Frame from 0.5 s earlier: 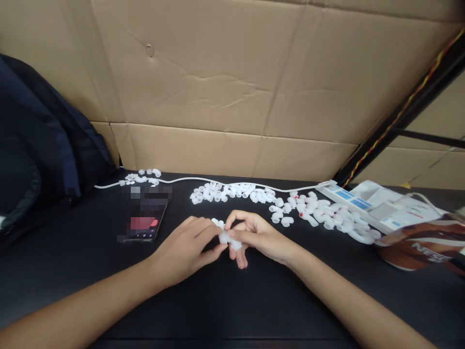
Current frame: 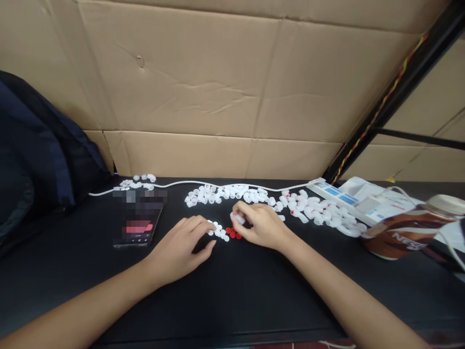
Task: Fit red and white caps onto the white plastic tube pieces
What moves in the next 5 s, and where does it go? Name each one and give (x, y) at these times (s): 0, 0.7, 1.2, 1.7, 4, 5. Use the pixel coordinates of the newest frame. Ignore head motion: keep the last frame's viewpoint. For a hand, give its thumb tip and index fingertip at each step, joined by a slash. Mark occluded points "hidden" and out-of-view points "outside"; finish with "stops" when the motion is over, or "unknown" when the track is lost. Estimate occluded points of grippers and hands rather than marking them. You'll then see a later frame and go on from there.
white earbud case: hidden outside outside outside (125, 272) (184, 312)
white plastic tube piece: (239, 219) (278, 198) (281, 201) (280, 201) hidden hidden
left hand: (212, 242)/(217, 233) (185, 226)/(179, 210) (150, 230)/(130, 213) (143, 267)/(122, 239) (119, 274)/(125, 251) (182, 293)/(194, 282)
right hand: (235, 219)/(236, 217) (279, 197)/(280, 195) (278, 199)/(281, 198) (280, 205)/(287, 206) (199, 293)/(198, 251) unknown

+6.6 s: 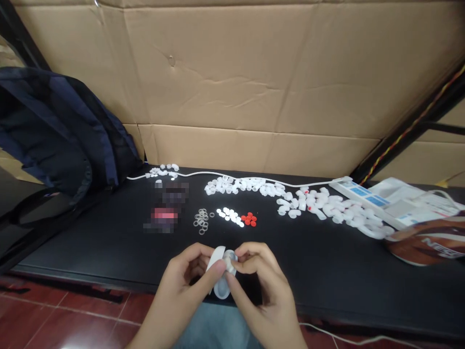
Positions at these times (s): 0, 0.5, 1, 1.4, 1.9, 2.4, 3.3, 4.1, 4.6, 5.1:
white earbud case: (222, 271) (223, 270) (224, 272) (224, 275) (226, 268) (229, 270) (216, 270) (64, 217) stops
white earbud: (230, 265) (228, 269) (232, 261) (235, 267) (243, 260) (237, 259) hidden hidden hidden hidden
left hand: (226, 263)/(226, 264) (226, 262)/(225, 264) (230, 266)/(227, 268) (231, 267)/(228, 270) (231, 266)/(227, 266) (235, 267)/(227, 270) (215, 269)/(215, 263) (67, 211)/(58, 221) (177, 198)/(182, 195) (209, 191)/(207, 194)
right hand: (232, 275)/(235, 279) (233, 280)/(230, 267) (234, 276)/(234, 270) (236, 269)/(237, 275) (243, 265)/(249, 280) (238, 262)/(252, 282) (221, 275)/(226, 263) (243, 201)/(240, 200) (253, 194)/(250, 197) (257, 200)/(253, 201)

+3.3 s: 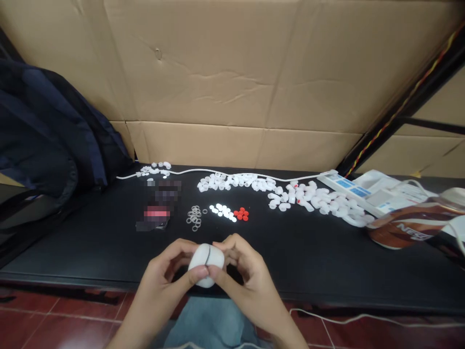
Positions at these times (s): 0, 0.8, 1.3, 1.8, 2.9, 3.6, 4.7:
white earbud case: (206, 265) (47, 221) stops
translucent white screw cap: hidden hidden hidden (204, 186) (222, 232) stops
small red cap: hidden hidden hidden hidden (237, 213) (225, 225) (222, 233)
left hand: (207, 264)/(207, 258) (51, 215)/(41, 226) (168, 196)/(174, 193) (201, 188)/(199, 191) (234, 213)/(236, 214) (224, 224)/(223, 226) (216, 226)/(217, 229)
right hand: (212, 269)/(217, 258) (234, 197)/(232, 196) (244, 190)/(242, 192) (248, 195)/(245, 196) (258, 193)/(256, 193) stops

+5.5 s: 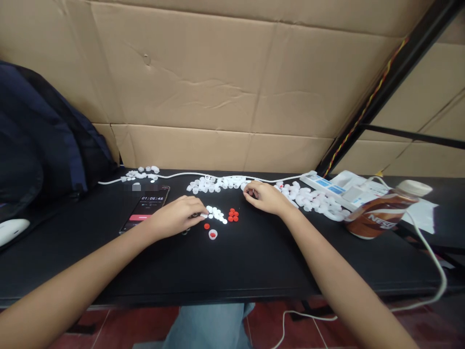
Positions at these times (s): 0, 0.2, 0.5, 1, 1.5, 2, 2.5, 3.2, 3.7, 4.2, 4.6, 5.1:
translucent white screw cap: (213, 234) (213, 234) (213, 234) (213, 234) (213, 234) (214, 233) (214, 233) (213, 222) (209, 211) stops
small white cap: (204, 215) (212, 229) (213, 233) (213, 233) (213, 233) (214, 233) (214, 233) (213, 222) hidden hidden hidden hidden
clear ring washer: hidden hidden hidden (198, 213) (211, 220) (214, 232) hidden hidden hidden hidden hidden hidden
white plastic tube piece: hidden hidden hidden hidden hidden hidden (250, 189) (243, 191) (216, 210) stops
left hand: (205, 218)/(209, 218) (212, 229)/(215, 230) (211, 228)/(215, 229) (199, 216)/(199, 218) (209, 224)/(213, 225) (213, 237)/(218, 237) (212, 239)/(219, 234) (211, 228)/(218, 223) (209, 216)/(210, 211) (213, 214)/(214, 207) (212, 215)/(213, 208) (212, 217)/(218, 215)
right hand: (248, 195)/(245, 196) (247, 195)/(245, 196) (248, 195)/(245, 196) (248, 195)/(245, 196) (248, 195)/(246, 196) (249, 195)/(246, 196) (249, 193)/(246, 187) (245, 196)/(240, 190) (219, 212)/(211, 207) (220, 214)/(215, 206) (219, 215)/(216, 209) (218, 209)/(222, 208)

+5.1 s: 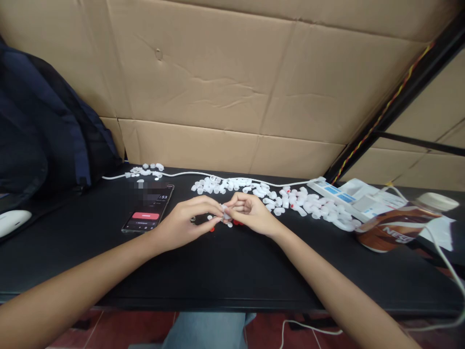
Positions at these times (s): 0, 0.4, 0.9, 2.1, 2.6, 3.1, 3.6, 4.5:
translucent white screw cap: (219, 211) (216, 210) (217, 212) (227, 201) hidden hidden hidden hidden
white plastic tube piece: (226, 213) (224, 212) (224, 214) (232, 202) (298, 188) hidden hidden hidden
translucent white screw cap: hidden hidden hidden hidden (199, 191) (224, 237) stops
small red cap: hidden hidden hidden hidden hidden hidden (212, 231) (222, 239)
left hand: (219, 219)/(225, 218) (214, 209)/(213, 217) (216, 213)/(214, 215) (207, 208)/(210, 202) (201, 198)/(203, 197) (219, 248)/(228, 251) (210, 232)/(212, 234) (214, 231)/(217, 234)
right hand: (225, 212)/(229, 211) (225, 216)/(226, 211) (224, 217)/(225, 213) (232, 203)/(232, 203) (300, 184)/(303, 182) (292, 180)/(298, 184) (261, 186)/(265, 190) (255, 190)/(257, 194)

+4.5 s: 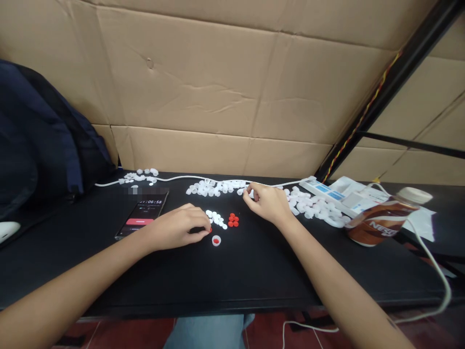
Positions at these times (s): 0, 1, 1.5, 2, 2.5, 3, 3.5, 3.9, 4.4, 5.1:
translucent white screw cap: (217, 240) (217, 240) (217, 240) (217, 240) (217, 240) (217, 240) (217, 240) (217, 240) (221, 237) (213, 225)
small white cap: hidden (210, 220) (210, 220) (210, 221) (217, 239) (217, 240) (217, 240) (217, 240) (221, 237) (214, 225)
clear ring washer: hidden hidden hidden hidden hidden hidden (188, 218) (216, 237) hidden hidden
white plastic tube piece: (251, 195) (241, 199) (240, 201) (235, 202) (223, 208) (225, 208) (225, 208) (225, 208) (226, 208) (221, 212)
left hand: (209, 234)/(212, 237) (205, 223)/(209, 225) (203, 225)/(209, 227) (204, 226)/(211, 229) (211, 234)/(219, 237) (188, 211)/(188, 215) (188, 214)/(188, 218) (212, 237)/(214, 241) (212, 240)/(222, 243) (212, 231)/(214, 226)
right hand: (248, 191)/(250, 196) (246, 198)/(240, 200) (242, 201)/(238, 200) (236, 203)/(231, 200) (225, 212)/(217, 207) (228, 210)/(219, 206) (228, 210)/(219, 207) (228, 210)/(219, 207) (227, 210)/(219, 207) (223, 215)/(220, 211)

